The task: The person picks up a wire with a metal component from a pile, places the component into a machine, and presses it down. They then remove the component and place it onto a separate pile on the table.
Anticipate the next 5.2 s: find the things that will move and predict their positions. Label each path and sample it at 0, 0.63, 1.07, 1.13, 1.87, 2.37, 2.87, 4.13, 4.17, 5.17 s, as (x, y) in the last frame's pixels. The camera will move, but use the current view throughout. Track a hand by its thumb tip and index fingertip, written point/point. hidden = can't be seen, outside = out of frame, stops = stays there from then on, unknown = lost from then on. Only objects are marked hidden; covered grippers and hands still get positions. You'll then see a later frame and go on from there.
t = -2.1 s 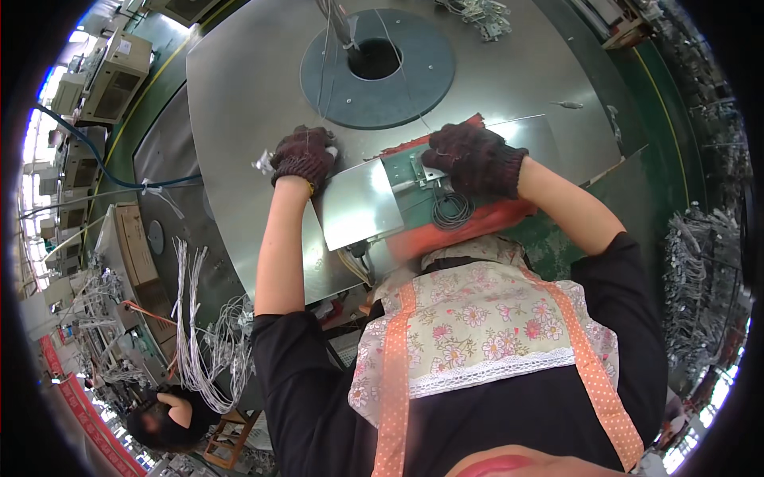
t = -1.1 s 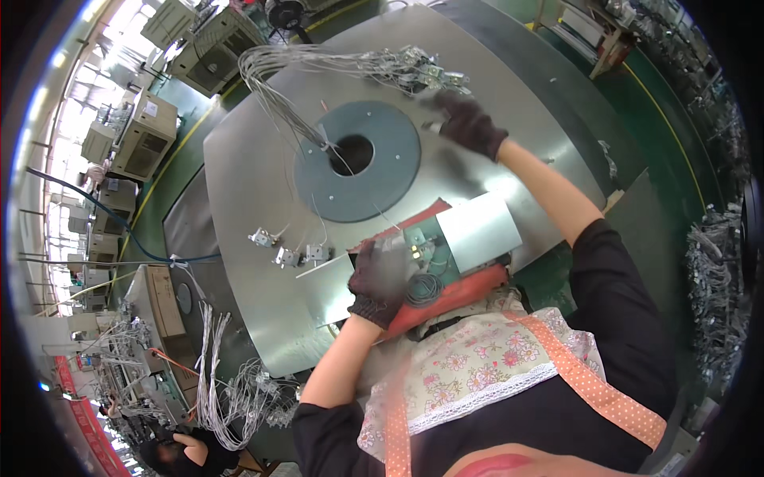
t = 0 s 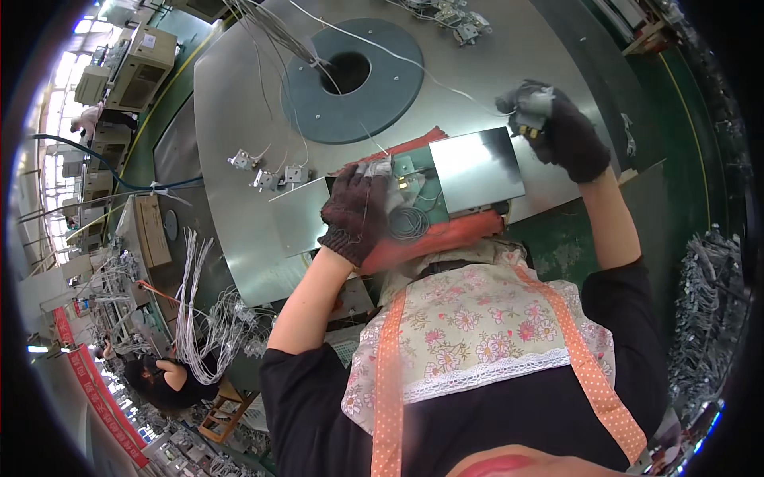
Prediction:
metal thermostat with wire: (377, 169) (373, 167) (371, 168) (371, 168) (374, 166) (381, 169) (319, 162) (303, 175) stops
metal thermostat with wire: (532, 107) (491, 132) (472, 160) (469, 158) (469, 154) (477, 164) (391, 189) (383, 170) (384, 170) (376, 173)
left hand: (401, 197)/(385, 164) (393, 197)/(381, 166) (387, 196)/(378, 167) (388, 196)/(379, 166) (393, 196)/(382, 163) (402, 196)/(388, 165) (322, 157)/(314, 144) (403, 201)/(390, 172) stops
right hand: (531, 122)/(515, 103) (511, 121)/(455, 110) (520, 175)/(433, 114) (510, 179)/(433, 114) (505, 184)/(449, 121) (472, 193)/(459, 145) (411, 195)/(392, 179) (438, 62)/(431, 43) (445, 54)/(443, 37) (489, 65)/(486, 53)

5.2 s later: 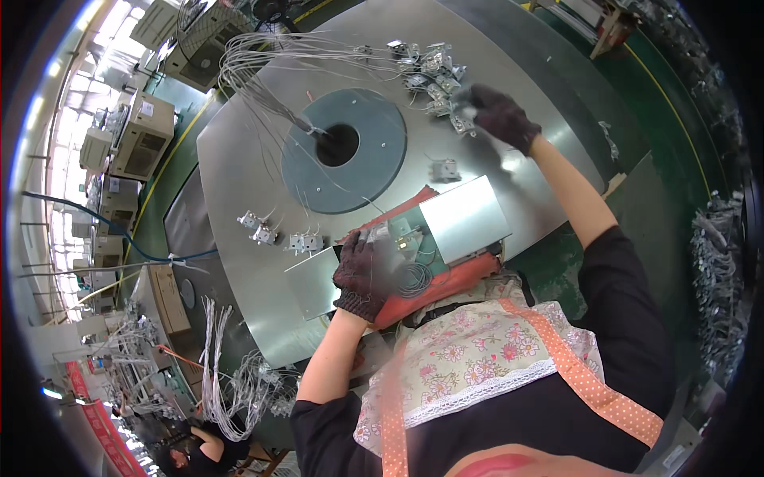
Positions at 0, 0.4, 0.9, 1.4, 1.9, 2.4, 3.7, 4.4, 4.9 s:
metal thermostat with wire: (377, 234) (381, 235) (380, 233) (376, 230) (376, 228) (376, 226) (383, 223) (378, 214) (291, 233)
metal thermostat with wire: hidden (445, 64) (516, 54) (486, 187) (423, 207) (426, 210) (401, 224) (415, 217) (392, 244)
left hand: (402, 255)/(386, 228) (401, 261)/(391, 234) (403, 259)/(388, 230) (400, 254)/(384, 226) (399, 249)/(385, 225) (401, 251)/(386, 221) (405, 248)/(400, 224) (388, 226)/(379, 207) (309, 229)/(300, 221)
right hand: (463, 115)/(459, 104) (459, 78)/(447, 59) (520, 58)/(489, 36) (522, 214)/(450, 150) (423, 194)/(389, 187) (429, 215)/(391, 183) (414, 252)/(375, 195) (424, 231)/(406, 204) (410, 245)/(397, 238)

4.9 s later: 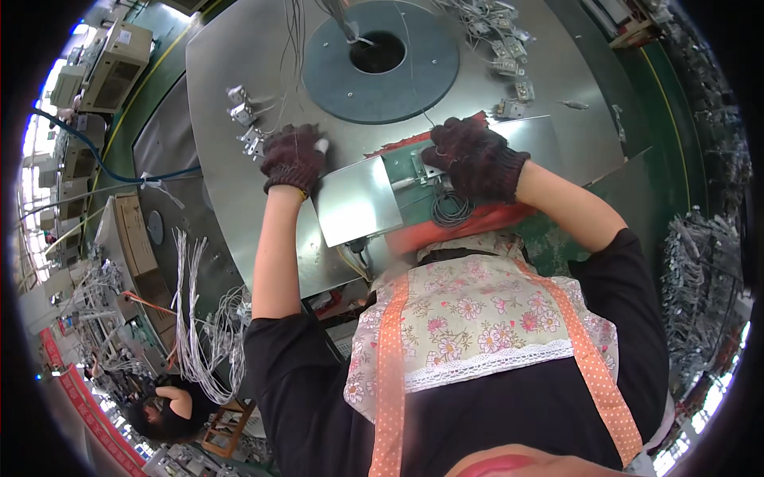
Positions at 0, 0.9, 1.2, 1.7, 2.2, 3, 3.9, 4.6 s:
metal thermostat with wire: (430, 167) (413, 149) (414, 148) (406, 148) (400, 145) (396, 147) (398, 146) (406, 141)
metal thermostat with wire: hidden (526, 92) (517, 92) (606, 129) (600, 156) (565, 137) (566, 127) (536, 125)
left hand: (322, 142)/(310, 132) (440, 179)/(427, 148) (442, 175)/(423, 141) (434, 176)/(415, 143) (423, 174)/(409, 141) (420, 177)/(407, 144) (421, 175)/(410, 146) (430, 173)/(418, 146)
right hand: (450, 171)/(437, 161) (471, 141)/(450, 120) (519, 95)/(508, 78) (597, 123)/(605, 89) (604, 167)/(564, 101) (545, 148)/(495, 85) (550, 146)/(503, 79) (514, 143)/(487, 87)

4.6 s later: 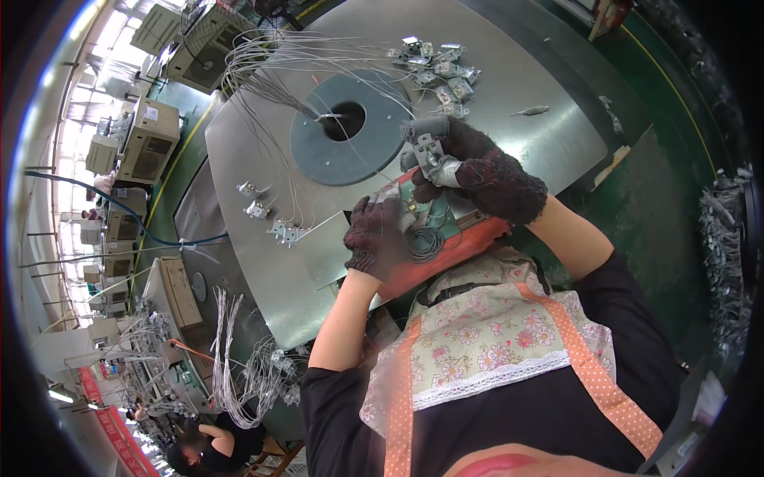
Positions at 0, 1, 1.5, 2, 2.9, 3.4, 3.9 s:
metal thermostat with wire: (387, 194) (331, 189) (336, 198) (343, 208) stops
metal thermostat with wire: (429, 155) (403, 202) (396, 212) (389, 198) (395, 198) (389, 203) (387, 199)
metal thermostat with wire: hidden hidden hidden hidden (468, 70) (534, 36) hidden
left hand: (413, 219)/(398, 197) (348, 196)/(336, 182) (345, 192)/(333, 178) (416, 224)/(411, 203) (416, 229)/(400, 199) (415, 230)/(397, 201) (411, 229)/(399, 209)
right hand: (437, 175)/(408, 133) (429, 205)/(414, 194) (425, 217)/(394, 189) (420, 229)/(390, 195) (478, 77)/(454, 60) (535, 42)/(521, 26) (434, 77)/(435, 70)

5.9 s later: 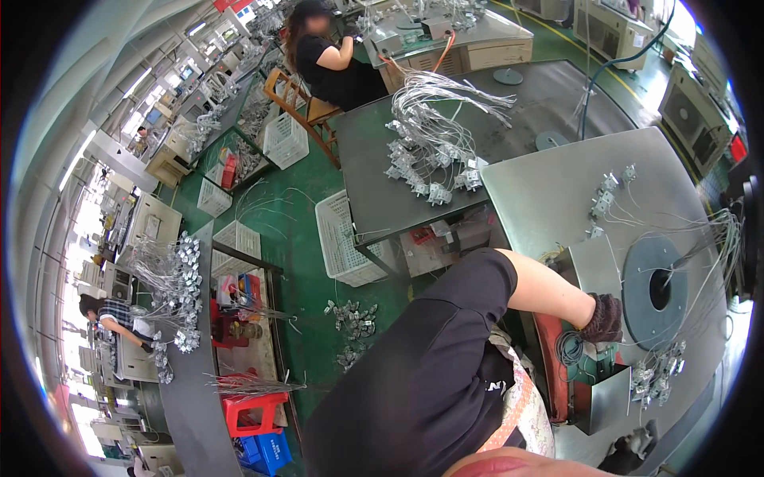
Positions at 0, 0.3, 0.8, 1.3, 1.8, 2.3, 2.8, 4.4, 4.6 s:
metal thermostat with wire: (620, 320) (612, 317) (622, 332) hidden hidden hidden hidden (593, 210) (593, 210)
metal thermostat with wire: (639, 441) (616, 468) (646, 355) (642, 354) (656, 340) (646, 344) (646, 342) (598, 329) (610, 317)
left hand: (598, 338)/(603, 332) (579, 342)/(601, 325) (590, 347)/(612, 350) (588, 344)/(594, 346) (593, 345)/(605, 345) (592, 340)/(599, 349) (591, 339)/(600, 343) (620, 277)/(628, 271) (593, 322)/(609, 323)
right hand: (644, 459)/(650, 446) outside (664, 359)/(660, 332) (645, 357)/(655, 334) (654, 368)/(664, 323) (637, 353)/(656, 327) (637, 352)/(654, 326) (593, 342)/(609, 329) (582, 338)/(610, 326)

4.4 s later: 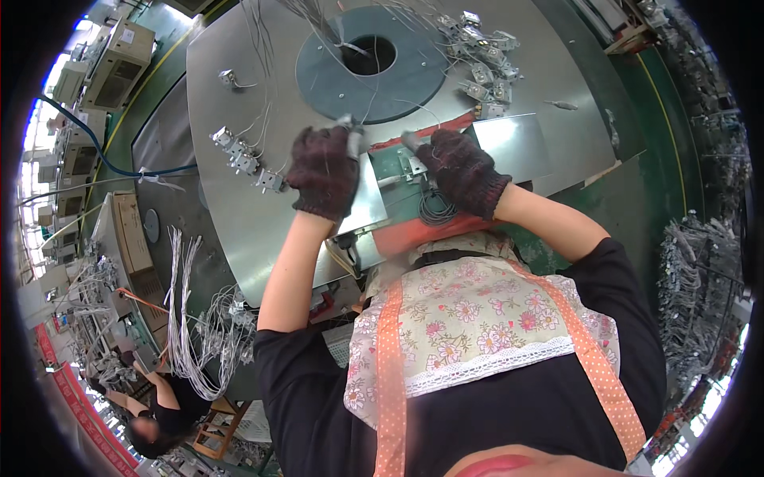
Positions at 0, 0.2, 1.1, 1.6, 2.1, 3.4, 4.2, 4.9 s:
metal thermostat with wire: (417, 165) (402, 150) (400, 150) (400, 148) (399, 148) (399, 146) stops
metal thermostat with wire: hidden hidden hidden hidden (485, 65) (578, 126) (517, 130) (506, 126)
left hand: (351, 139)/(343, 125) (409, 174)/(410, 151) (430, 178)/(412, 147) (425, 176)/(409, 144) (422, 176)/(407, 143) (421, 176)/(407, 143) (422, 175)/(414, 146) (422, 170)/(413, 141)
right hand: (433, 171)/(418, 148) (427, 188)/(414, 150) (500, 103)/(482, 79) (519, 84)/(506, 68) (490, 88)/(463, 69) (622, 122)/(552, 82) (541, 151)/(490, 105) (523, 148)/(484, 104)

